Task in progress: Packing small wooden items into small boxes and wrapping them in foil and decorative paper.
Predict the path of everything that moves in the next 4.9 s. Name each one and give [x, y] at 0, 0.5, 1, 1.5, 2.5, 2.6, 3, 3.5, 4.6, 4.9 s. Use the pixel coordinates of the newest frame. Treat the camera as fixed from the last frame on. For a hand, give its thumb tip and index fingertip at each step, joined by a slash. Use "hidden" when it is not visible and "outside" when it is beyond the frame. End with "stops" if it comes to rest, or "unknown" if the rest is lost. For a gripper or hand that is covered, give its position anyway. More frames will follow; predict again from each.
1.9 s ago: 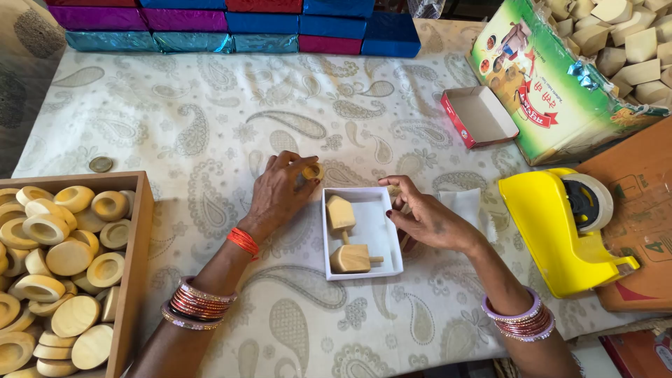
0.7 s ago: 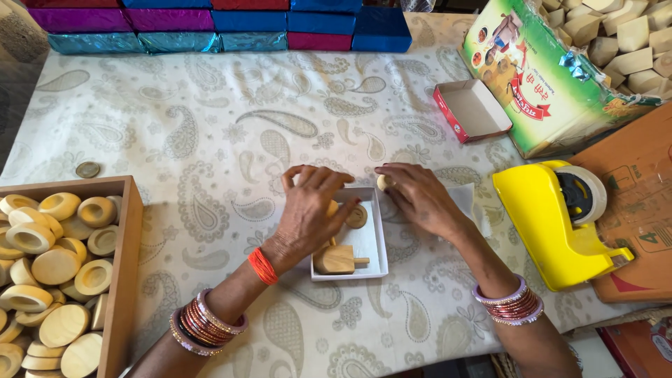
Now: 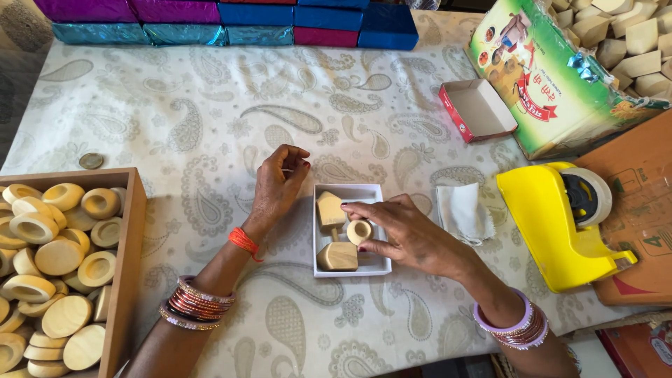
small round wooden ring: [359, 231] [362, 238] [363, 231] [365, 218] [370, 194] [370, 194] [370, 194] hidden hidden hidden
small white box base: [351, 230] [351, 230] [352, 231] [361, 232] [359, 197] [359, 197] [359, 197] [359, 197] hidden hidden
orange and red printed box lid: [478, 110] [478, 110] [478, 110] [478, 110] [440, 85] [422, 85] [364, 147] [353, 183] [355, 191] [355, 192]
left hand: [305, 165]/[304, 157] [310, 166]/[309, 160] [336, 188]/[337, 181] [342, 181]/[338, 179] [313, 123]/[323, 134] [312, 120]/[322, 129] [294, 116]/[308, 108] [327, 137]/[333, 145] [348, 174]/[348, 143] [348, 176]/[347, 149]
right hand: [360, 250]/[345, 207] [368, 238]/[354, 216] [365, 241]/[350, 218] [369, 235]/[358, 215] [439, 127]/[439, 106] [440, 112]/[439, 88] [415, 160]/[409, 140] [406, 217]/[394, 191] [382, 255]/[384, 213] [371, 261]/[358, 225]

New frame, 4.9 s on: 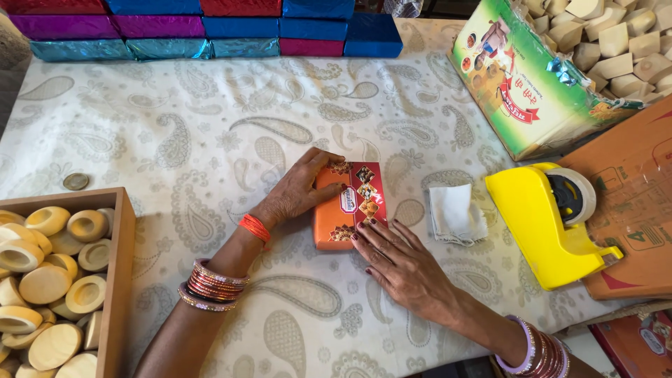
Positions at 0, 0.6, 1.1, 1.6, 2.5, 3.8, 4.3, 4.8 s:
orange and red printed box lid: [350, 204] [350, 201] [350, 193] [370, 154] [392, 148] [403, 150] stops
left hand: [342, 188]/[340, 161] [329, 173]/[332, 164] [328, 168]/[327, 163] [351, 132]/[351, 123] [362, 106]/[364, 109] [349, 97]/[356, 110] [344, 95]/[353, 111] [344, 88]/[357, 105]
right hand: [370, 273]/[356, 237] [336, 278]/[322, 237] [338, 243]/[307, 238] [369, 195]/[332, 192] [380, 205]/[366, 174] outside outside outside

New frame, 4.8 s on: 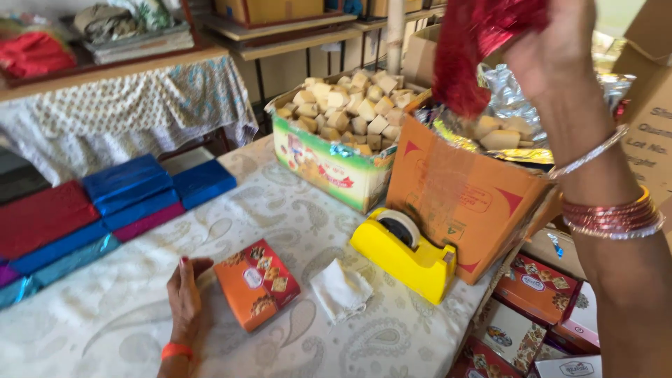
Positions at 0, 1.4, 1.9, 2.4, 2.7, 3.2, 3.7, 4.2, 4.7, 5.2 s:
orange and red printed box lid: [257, 282] [257, 282] [255, 274] [260, 274] [300, 239] [313, 235] stops
red and silver foil sheet: [478, 42] outside [221, 371] outside outside outside outside [270, 377] [267, 371] outside
left hand: [180, 260]/[206, 262] [157, 374]/[137, 336] [122, 374]/[112, 349] [116, 375]/[116, 348] [149, 362]/[148, 336] [177, 348]/[179, 329] [187, 352]/[184, 327] [200, 346]/[194, 346] [147, 346]/[146, 347] [154, 349]/[153, 352]
right hand: outside outside [270, 309]/[242, 286] [259, 336]/[238, 316] [286, 295]/[271, 273] [242, 333]/[239, 323] [244, 328]/[217, 316] [244, 330]/[212, 306] [236, 338]/[207, 314] [227, 358]/[205, 332]

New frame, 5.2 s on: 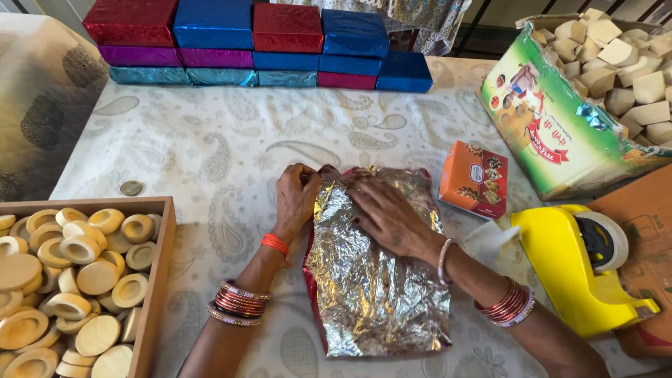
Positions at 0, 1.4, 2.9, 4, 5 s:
left hand: [316, 175]/[312, 177] [349, 208]/[330, 174] [354, 200]/[341, 170] [353, 200]/[342, 169] [351, 198]/[327, 171]
right hand: [358, 219]/[353, 189] [376, 213]/[364, 180] [385, 364]/[357, 324] outside/[405, 326] [459, 192]/[482, 154]

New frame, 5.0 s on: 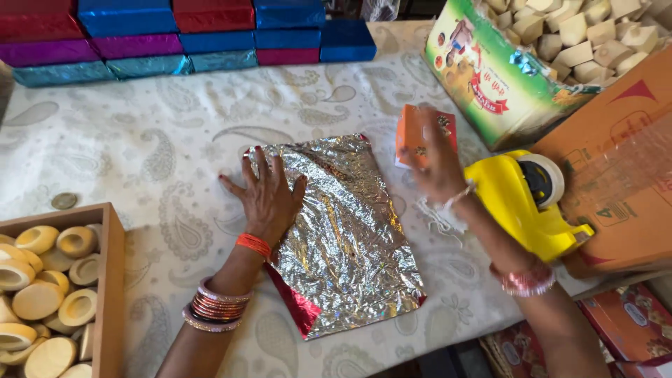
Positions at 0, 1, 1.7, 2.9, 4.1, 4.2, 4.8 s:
orange and red printed box lid: [427, 136] [421, 140] [396, 158] hidden hidden hidden hidden
red and silver foil sheet: [338, 233] [341, 232] [276, 182] [356, 193] [344, 224] [344, 227] [344, 234]
left hand: [304, 178]/[275, 154] [286, 177]/[282, 165] [192, 141]/[181, 135] [419, 226]/[443, 206] [350, 197]/[345, 156] [344, 193]/[340, 153] [321, 193]/[314, 174]
right hand: [405, 155]/[422, 114] [422, 145]/[451, 118] [405, 161]/[424, 133] [412, 158]/[390, 140] [359, 243]/[366, 188] [360, 244]/[369, 193] [376, 229]/[393, 181]

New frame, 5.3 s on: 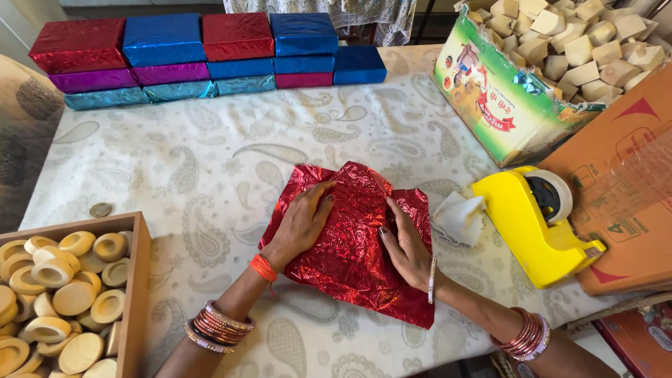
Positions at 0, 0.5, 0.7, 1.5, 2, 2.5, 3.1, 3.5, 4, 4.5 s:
small white box base: hidden hidden hidden hidden hidden [350, 205] [366, 247] [363, 234] [363, 235] [354, 239]
red and silver foil sheet: [352, 242] [350, 239] [352, 237] [351, 231] [354, 221] [355, 226] [353, 259] [367, 257] [378, 250] [368, 260]
left hand: [330, 201]/[331, 185] [318, 203]/[315, 202] [318, 200]/[311, 211] [318, 199]/[317, 222] [318, 241]/[324, 207] [324, 227]/[325, 184] [321, 249]/[337, 234] [322, 248]/[341, 234] [335, 226]/[330, 194] [296, 213]/[296, 208]
right hand: [383, 233]/[391, 198] [384, 242]/[390, 230] [383, 240]/[387, 226] [371, 229]/[368, 241] [372, 245]/[374, 216] [380, 239]/[376, 216] [377, 232]/[368, 208] [377, 230]/[368, 205] [370, 156]/[358, 173] [348, 191]/[340, 187]

